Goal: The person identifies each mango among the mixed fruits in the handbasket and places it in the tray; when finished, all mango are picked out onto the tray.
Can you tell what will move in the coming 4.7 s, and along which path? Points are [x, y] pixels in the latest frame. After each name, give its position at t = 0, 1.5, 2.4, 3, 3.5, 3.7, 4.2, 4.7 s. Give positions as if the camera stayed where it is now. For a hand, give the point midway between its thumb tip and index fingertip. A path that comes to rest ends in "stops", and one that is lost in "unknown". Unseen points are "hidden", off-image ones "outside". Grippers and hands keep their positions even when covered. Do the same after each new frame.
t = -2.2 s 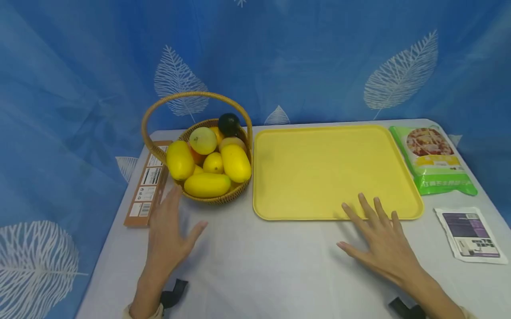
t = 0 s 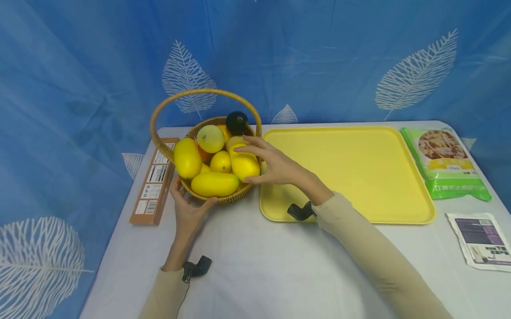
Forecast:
yellow mango: [244, 163] [283, 145] [279, 149] stops
yellow mango: [215, 184] [215, 184] [215, 184] [215, 184] [215, 184] [215, 184] [214, 184] [223, 177]
right hand: [241, 166] [283, 154] [278, 152] [280, 151] [271, 151] [252, 165] [216, 188] [223, 180]

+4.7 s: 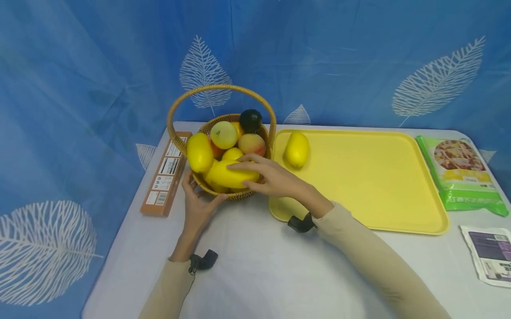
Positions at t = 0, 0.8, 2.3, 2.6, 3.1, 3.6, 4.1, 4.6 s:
yellow mango: [235, 175] [245, 179] [306, 143] [321, 140] [323, 147] [322, 148] [322, 149] [327, 149]
right hand: [236, 178] [247, 181] [309, 150] [323, 143] [323, 148] [322, 149] [323, 149] [321, 146]

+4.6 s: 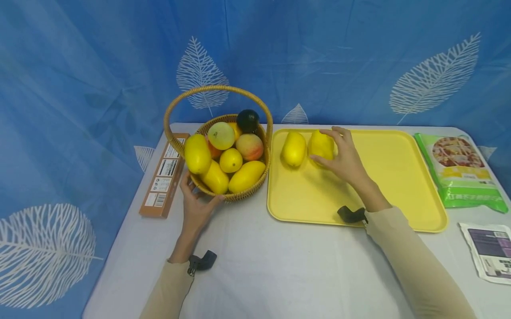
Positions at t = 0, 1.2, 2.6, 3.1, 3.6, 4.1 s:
yellow mango: [231, 160] [230, 161] [233, 166] [229, 167] [227, 168] [233, 172]
right hand: [318, 145] [232, 168] [235, 175] [232, 173] [227, 174] [236, 179]

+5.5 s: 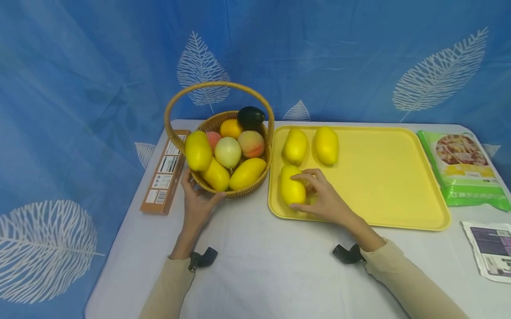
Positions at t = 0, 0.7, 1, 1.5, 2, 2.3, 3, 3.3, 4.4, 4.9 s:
yellow mango: [248, 174] [248, 174] [248, 174] [248, 174] [248, 174] [248, 174] [241, 175] [238, 174] [235, 173] [234, 161]
right hand: [293, 194] [292, 193] [291, 193] [292, 190] [268, 176] [252, 177] [240, 173] [239, 179] [238, 177] [239, 162]

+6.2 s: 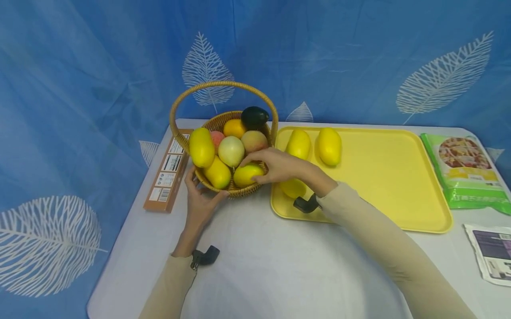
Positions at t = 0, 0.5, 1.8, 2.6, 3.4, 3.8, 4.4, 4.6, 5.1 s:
yellow mango: [250, 174] [250, 173] [294, 154] [321, 172] [320, 181] [320, 180] stops
right hand: [248, 174] [250, 172] [298, 159] [325, 177] [324, 197] [324, 197] [322, 191] [313, 187] [267, 182]

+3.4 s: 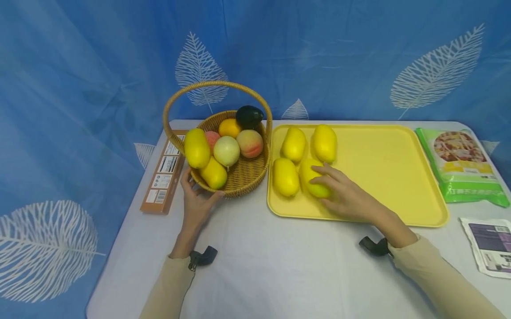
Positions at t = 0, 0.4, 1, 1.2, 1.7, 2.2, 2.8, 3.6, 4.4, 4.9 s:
yellow mango: [196, 148] [196, 148] [196, 148] [196, 148] [196, 148] [196, 148] [196, 148] [197, 147] [218, 149] [240, 152]
right hand: [319, 194] [320, 194] [317, 189] [307, 185] [261, 180] [226, 172] [203, 156] [192, 157] [215, 160] [240, 164]

